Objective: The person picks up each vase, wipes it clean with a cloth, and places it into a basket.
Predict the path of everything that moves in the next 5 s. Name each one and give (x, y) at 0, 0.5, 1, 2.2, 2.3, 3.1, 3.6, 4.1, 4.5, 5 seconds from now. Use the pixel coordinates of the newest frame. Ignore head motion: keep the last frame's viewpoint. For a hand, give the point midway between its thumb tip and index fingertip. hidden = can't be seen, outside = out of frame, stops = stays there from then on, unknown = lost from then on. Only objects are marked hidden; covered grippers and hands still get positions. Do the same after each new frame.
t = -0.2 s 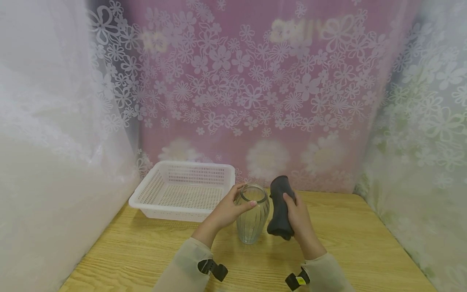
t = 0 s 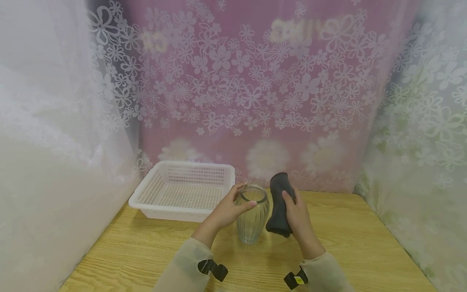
dark gray folded cloth: (280, 205) (275, 199) (267, 201) (269, 207) (269, 208) (270, 213) (269, 215) (268, 220) (268, 226) (267, 233)
right hand: (291, 185) (284, 180) (272, 184) (278, 191) (278, 192) (279, 198) (281, 198) (280, 202) (277, 206) (274, 209)

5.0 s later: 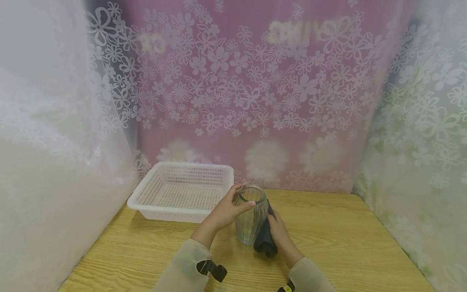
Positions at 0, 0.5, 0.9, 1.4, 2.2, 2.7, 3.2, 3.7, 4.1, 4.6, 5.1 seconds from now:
dark gray folded cloth: (266, 234) (265, 239) (265, 239) (268, 238) (279, 224) (296, 210) (309, 208) (317, 216) (318, 221) (316, 224) (315, 226)
right hand: (273, 209) (273, 212) (271, 213) (271, 214) (278, 205) (296, 192) (306, 191) (313, 202) (314, 207) (311, 210) (310, 213)

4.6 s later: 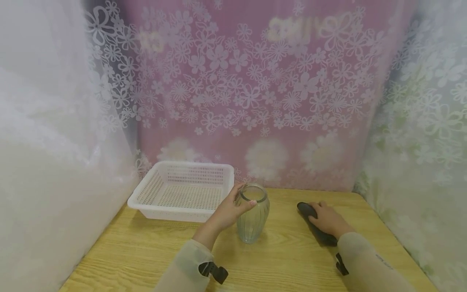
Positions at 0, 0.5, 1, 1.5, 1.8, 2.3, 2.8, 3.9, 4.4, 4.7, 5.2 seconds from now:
clear ribbed glass vase: (252, 213) (253, 214) (254, 214) (254, 214) (254, 214) (254, 214) (254, 215) (253, 220) (251, 222) (247, 223) (243, 226)
left hand: (256, 190) (257, 191) (255, 193) (254, 201) (253, 206) (255, 210) (255, 211) (255, 216) (252, 217) (250, 217) (246, 219)
right hand: (312, 210) (311, 213) (309, 213) (309, 213) (309, 213) (309, 213) (308, 213) (310, 214) (309, 213) (305, 211) (293, 209)

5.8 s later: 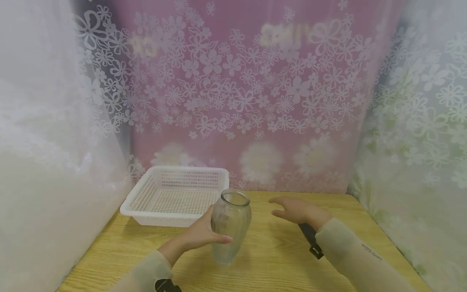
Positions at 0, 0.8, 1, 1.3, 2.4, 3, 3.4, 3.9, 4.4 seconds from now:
clear ribbed glass vase: (231, 226) (211, 220) (206, 217) (197, 211) (165, 182) (166, 176) (169, 175) (171, 177) (172, 181)
left hand: (232, 218) (213, 207) (210, 206) (199, 199) (168, 173) (169, 170) (173, 171) (176, 176) (178, 179)
right hand: (273, 207) (249, 202) (246, 201) (241, 199) (224, 199) (216, 203) (211, 207) (207, 211) unknown

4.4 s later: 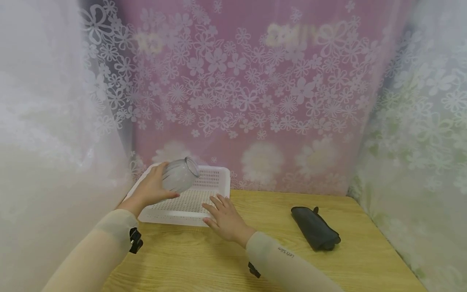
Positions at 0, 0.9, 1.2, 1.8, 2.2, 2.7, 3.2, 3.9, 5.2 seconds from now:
clear ribbed glass vase: (174, 178) (179, 187) (180, 190) (181, 193) (180, 196) stops
left hand: (180, 177) (186, 187) (187, 189) (189, 191) (189, 194) (190, 196) (189, 197) (189, 196) (192, 194)

